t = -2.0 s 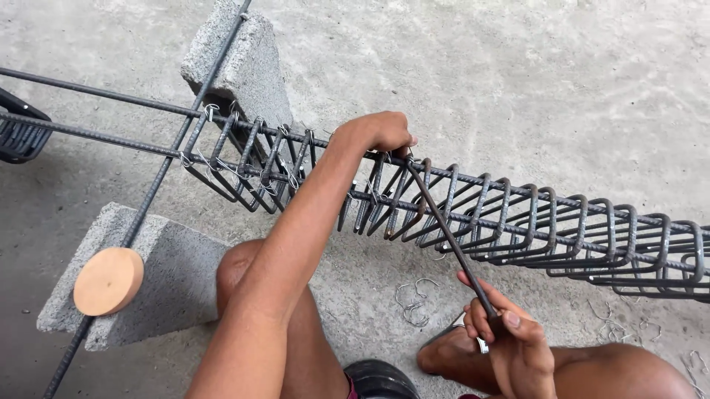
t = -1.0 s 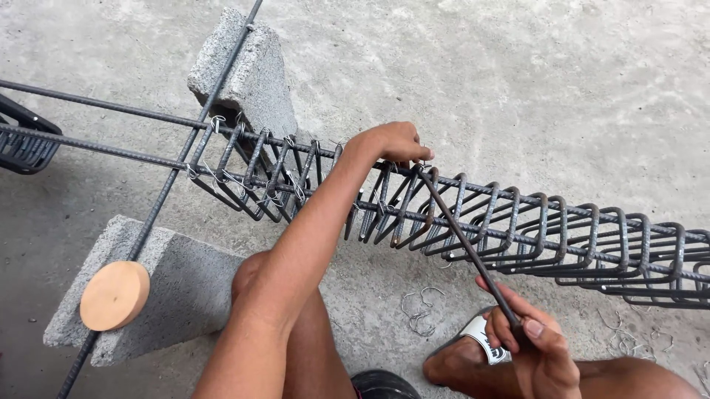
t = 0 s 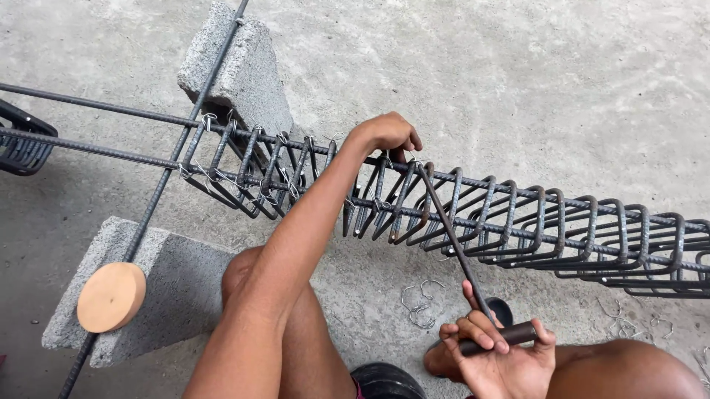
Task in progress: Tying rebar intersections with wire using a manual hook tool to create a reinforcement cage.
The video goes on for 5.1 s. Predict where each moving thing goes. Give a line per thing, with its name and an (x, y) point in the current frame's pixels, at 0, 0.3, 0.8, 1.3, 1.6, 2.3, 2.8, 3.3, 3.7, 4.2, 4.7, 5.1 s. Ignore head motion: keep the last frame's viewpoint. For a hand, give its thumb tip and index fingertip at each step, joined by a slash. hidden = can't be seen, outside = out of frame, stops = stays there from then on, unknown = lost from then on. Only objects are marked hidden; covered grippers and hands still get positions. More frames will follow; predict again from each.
T-handled metal hook tool: (457, 249) (456, 250) (455, 255) (489, 227) (440, 201) (455, 193) (450, 195) (461, 198) (491, 225) (434, 288) (438, 274) (441, 242)
left hand: (405, 147)/(420, 152) (416, 151)/(412, 156) (423, 151)/(413, 156) (413, 163)/(410, 149) (408, 154)/(409, 153) (406, 152)/(407, 150) (407, 153)/(407, 150) (403, 154)/(404, 148) (411, 151)/(404, 132) (405, 147)/(402, 146) (409, 148)/(403, 149) (415, 145)/(406, 150)
right hand: (540, 316)/(469, 285) (530, 322)/(474, 287) (503, 326)/(468, 283) (512, 298)/(489, 259) (467, 260)/(445, 231) (457, 251)/(452, 223) (450, 249)/(449, 224) (448, 264)/(460, 230) (511, 316)/(496, 265) (443, 385)/(453, 326) (442, 363)/(457, 306) (468, 322)/(456, 278)

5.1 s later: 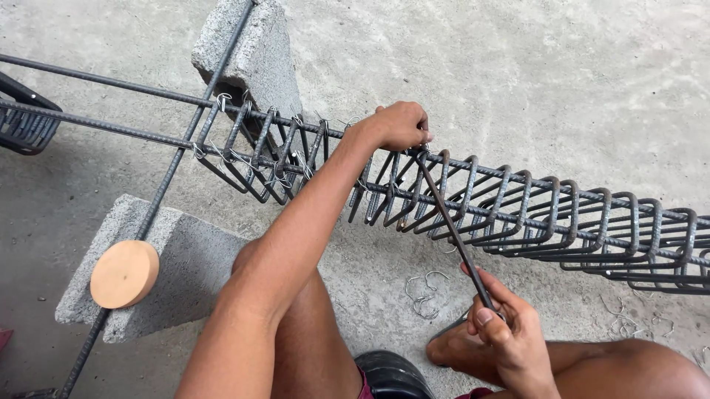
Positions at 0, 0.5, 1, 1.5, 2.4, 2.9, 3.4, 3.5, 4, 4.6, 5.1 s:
T-handled metal hook tool: (455, 235) (467, 235) (463, 236) (466, 233) (478, 236) (479, 235) (505, 218) (502, 215) (539, 260) (510, 252) (511, 254)
left hand: (430, 137)/(420, 141) (432, 142)/(421, 144) (427, 144)/(406, 142) (417, 173)/(395, 168) (409, 179)/(410, 182) (406, 166)/(407, 173) (423, 140)/(417, 141) (420, 141)/(415, 139) (413, 135)/(415, 139) stops
right hand: (481, 314)/(468, 271) (520, 314)/(480, 275) (515, 311)/(473, 273) (510, 317)/(486, 272) (525, 315)/(505, 276) (501, 321)/(506, 267) (539, 259)/(539, 225) (544, 259)/(539, 222) (635, 344)/(588, 275) (582, 326)/(546, 278) (581, 322)/(545, 273)

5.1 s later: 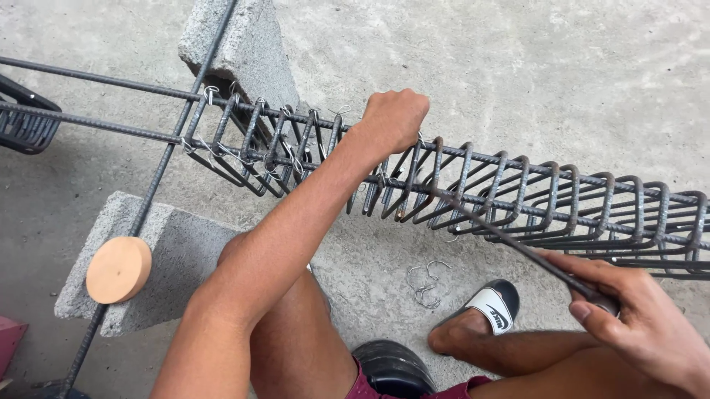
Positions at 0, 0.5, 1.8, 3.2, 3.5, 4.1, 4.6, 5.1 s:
T-handled metal hook tool: (513, 243) (615, 196) (584, 201) (571, 188) (569, 181) stops
short folded silver tie wire: hidden hidden hidden (446, 289) (497, 248) (507, 192) (501, 183) (482, 211)
left hand: (407, 125)/(408, 129) (530, 255)/(495, 250) (448, 235)/(445, 244) (464, 292)/(465, 296) (477, 240)/(484, 247) (499, 188)/(484, 219) (495, 164)/(473, 201) (475, 200)/(442, 217)
right hand: (585, 311)/(549, 262) outside/(656, 238) (570, 264)/(602, 229) (521, 258)/(577, 211) (554, 231)/(529, 223) (524, 201)/(515, 223) (520, 185)/(510, 233) (486, 216)/(506, 255)

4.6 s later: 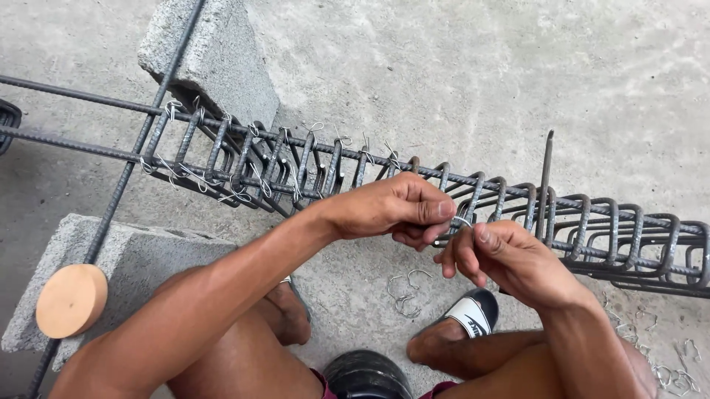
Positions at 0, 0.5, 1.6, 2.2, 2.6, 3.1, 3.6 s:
short folded silver tie wire: (463, 221) (445, 246) (436, 248) (436, 250) (443, 244) (453, 247) (445, 253)
left hand: (452, 206)/(432, 241) (435, 239)/(400, 256) (431, 243)/(398, 259) (433, 251)/(417, 278) (445, 236)/(423, 264) (447, 239)/(411, 270) (438, 245)/(401, 265)
right hand: (485, 220)/(474, 271) (452, 248)/(472, 290) (445, 246)/(440, 290) (436, 243)/(426, 279) (459, 248)/(450, 271) (473, 251)/(470, 279) (461, 253)/(454, 282)

